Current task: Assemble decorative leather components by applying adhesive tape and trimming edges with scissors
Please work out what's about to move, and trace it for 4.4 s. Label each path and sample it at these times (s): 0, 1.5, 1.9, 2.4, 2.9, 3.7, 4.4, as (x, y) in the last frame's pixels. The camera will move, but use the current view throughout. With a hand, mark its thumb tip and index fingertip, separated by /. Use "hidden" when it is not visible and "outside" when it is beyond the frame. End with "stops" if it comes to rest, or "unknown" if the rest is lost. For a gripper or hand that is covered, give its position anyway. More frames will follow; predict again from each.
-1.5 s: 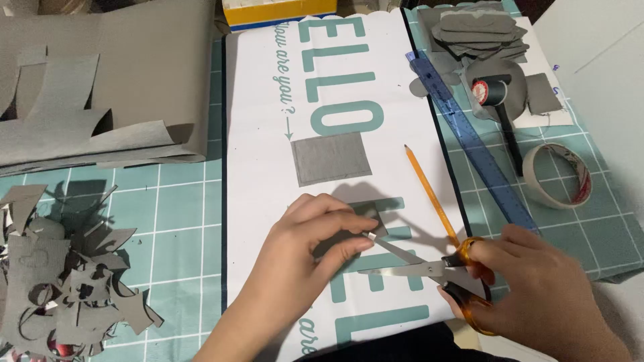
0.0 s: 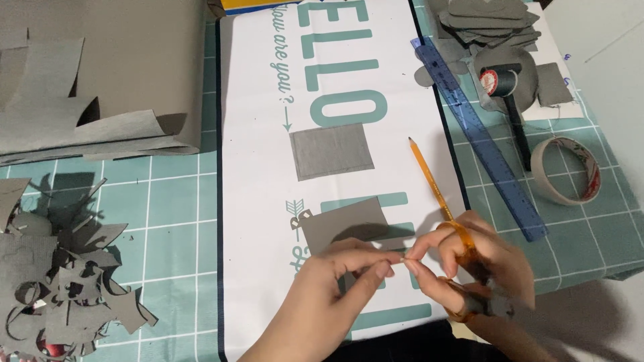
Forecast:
orange-handled scissors: (488, 292) (523, 241) (530, 235) (526, 240) (512, 241) (504, 214) (514, 221)
small gray leather heart: (396, 259) (402, 250) (403, 251) (402, 254) (396, 255) (392, 255) (328, 213)
left hand: (388, 265)/(407, 261) (398, 252)/(403, 247) (398, 251)/(403, 246) (398, 253)/(405, 250) (391, 254)/(397, 249) (384, 257)/(394, 247) (321, 220)/(324, 211)
right hand: (415, 260)/(457, 278) (410, 258)/(452, 265) (411, 258)/(425, 264) (410, 260)/(431, 265) (404, 253)/(436, 257) (409, 255)/(420, 269) (506, 243)/(529, 256)

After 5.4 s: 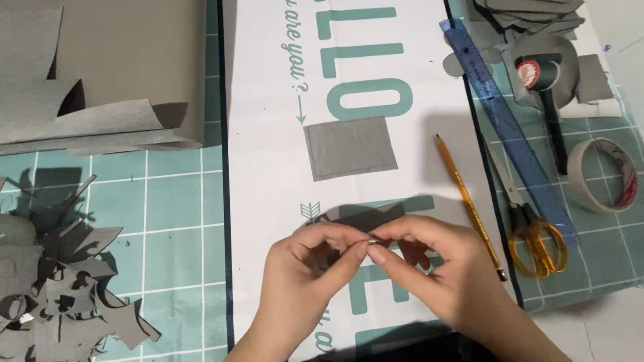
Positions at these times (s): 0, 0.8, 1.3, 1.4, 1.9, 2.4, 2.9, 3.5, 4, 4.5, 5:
small gray leather heart: (371, 241) (362, 229) (360, 231) (362, 232) (368, 236) (369, 237) (370, 236) (366, 235) (377, 243) (406, 218) (403, 226)
left hand: (366, 248)/(367, 242) (355, 240)/(358, 235) (359, 243)/(359, 239) (359, 243)/(359, 239) (363, 245)/(365, 244) (364, 246)/(367, 245) (361, 243)/(366, 244) (352, 239)/(357, 232) (358, 240)/(364, 237) (346, 237)/(348, 228) (296, 232)/(298, 227)
right hand: (375, 257)/(375, 243) (382, 231)/(382, 231) (369, 231)/(374, 231) (372, 233)/(373, 231) (380, 244)/(379, 235) (381, 241)/(379, 236) (385, 233)/(384, 231) (441, 211)/(444, 212) (393, 254)/(384, 241) (415, 225)/(415, 233) (389, 264)/(400, 246)

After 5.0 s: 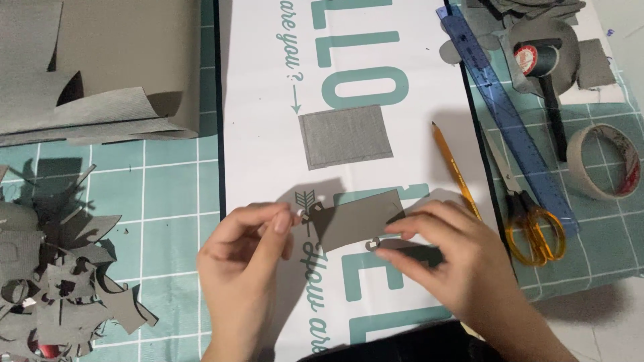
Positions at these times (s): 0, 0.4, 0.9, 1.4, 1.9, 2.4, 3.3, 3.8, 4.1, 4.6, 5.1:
small gray leather heart: (372, 244) (373, 249) (378, 259) (382, 265) (378, 244) (379, 243) (376, 242) (380, 244) (394, 237) (437, 203) (394, 229)
left hand: (285, 218)/(287, 214) (328, 265)/(327, 258) (354, 251)/(356, 237) (375, 272)/(376, 250) (372, 252)/(374, 250) (374, 251)/(376, 243) (369, 250)/(371, 248) (372, 251)/(372, 253) (374, 256)/(374, 252) (324, 246)/(329, 243) (353, 253)/(356, 246)
right hand: (380, 251)/(391, 233) (379, 251)/(379, 244) (381, 267)/(385, 252) (385, 271)/(389, 269) (382, 244)/(391, 239) (385, 245)/(389, 240) (426, 205)/(425, 205) (398, 247)/(386, 236) (406, 242)/(406, 245) (455, 210)/(454, 205) (406, 241)/(404, 241)

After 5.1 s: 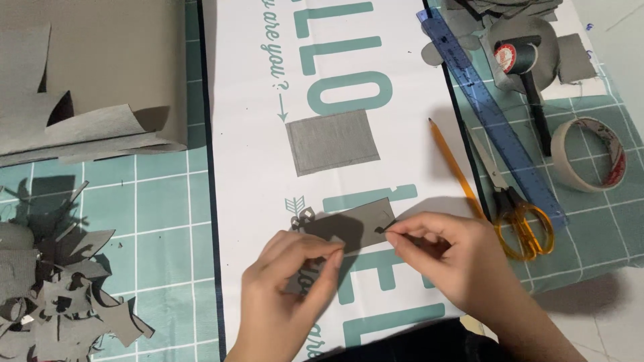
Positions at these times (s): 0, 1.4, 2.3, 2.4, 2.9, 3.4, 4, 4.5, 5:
small gray leather heart: (381, 231) (378, 252) stops
left hand: (337, 257)/(340, 250) (330, 241)/(334, 226) (364, 235)/(372, 231) (358, 240)/(359, 229) (333, 256)/(329, 232) (344, 253)/(336, 241) (276, 251)/(269, 255) (52, 258)/(41, 247) (354, 237)/(359, 222)
right hand: (393, 242)/(391, 242) (392, 184)/(419, 185) (381, 239)/(406, 236) (388, 228)/(402, 223) (398, 191)/(404, 188) (390, 248)/(387, 259) (352, 279)/(381, 262) (419, 212)/(418, 206) (388, 230)/(394, 210)

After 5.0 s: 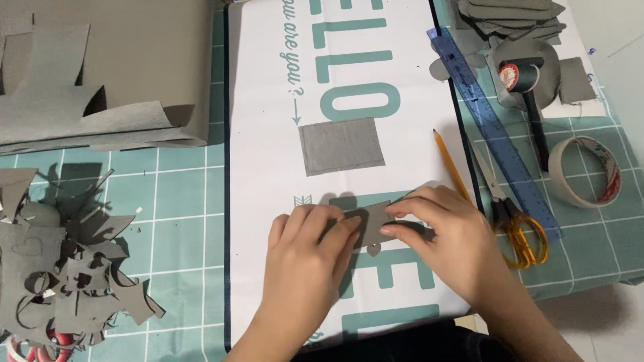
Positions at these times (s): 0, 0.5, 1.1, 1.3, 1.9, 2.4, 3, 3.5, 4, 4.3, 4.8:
smooth gray-brown leather rectangle: (364, 226) (363, 222) (349, 221) (349, 221) (345, 224) (346, 227) (352, 226) (362, 221) (365, 221) (358, 221) (355, 219)
small gray leather heart: (383, 212) (384, 214) (374, 216) (370, 220) (369, 219) (357, 217) (367, 195) (410, 187) (403, 182) stops
small gray leather heart: (373, 249) (373, 249) (373, 249) (373, 249) (373, 249) (373, 249) (373, 249) (373, 249) (373, 249) (374, 247) (397, 240)
left hand: (351, 231)/(356, 218) (351, 225)/(353, 214) (336, 234)/(336, 232) (335, 235)/(336, 231) (335, 235)/(336, 233) (334, 238)/(337, 234) (336, 238)/(336, 236) (342, 237)/(335, 237) (329, 234)/(320, 242) (342, 240)/(336, 235) (340, 239)/(335, 237)
right hand: (383, 228)/(390, 210) (388, 215)/(390, 211) (380, 218)/(383, 221) (372, 223)/(377, 224) (370, 220)/(377, 222) (358, 215)/(370, 223) (368, 193)/(376, 201) (417, 191)/(420, 192) (411, 221)/(419, 214) (371, 261)/(375, 249) (396, 255)/(402, 247)

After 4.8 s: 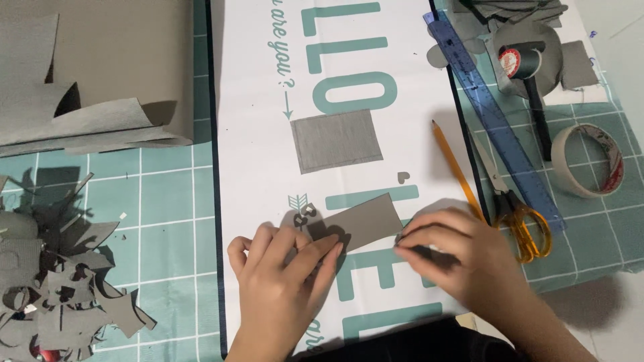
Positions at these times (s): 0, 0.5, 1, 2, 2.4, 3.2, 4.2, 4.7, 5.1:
small gray leather heart: (399, 239) (421, 197) stops
small gray leather heart: (308, 210) (308, 210) (299, 206) (373, 235) (374, 231) (373, 241) (378, 242) (338, 225) hidden
left hand: (339, 240)/(333, 238) (301, 232)/(280, 251) (304, 211)/(300, 208) (365, 246)/(371, 229) (363, 241)/(365, 238) (366, 247)/(368, 242) (371, 251)/(372, 245) (341, 230)/(338, 227) (372, 262)/(368, 245)
right hand: (397, 253)/(402, 246) (424, 208)/(442, 188) (403, 218)/(410, 216) (384, 246)/(376, 246) (383, 234)/(401, 229) (382, 241)/(384, 234) (388, 234)/(391, 234) (404, 223)/(403, 219) (375, 262)/(373, 253)

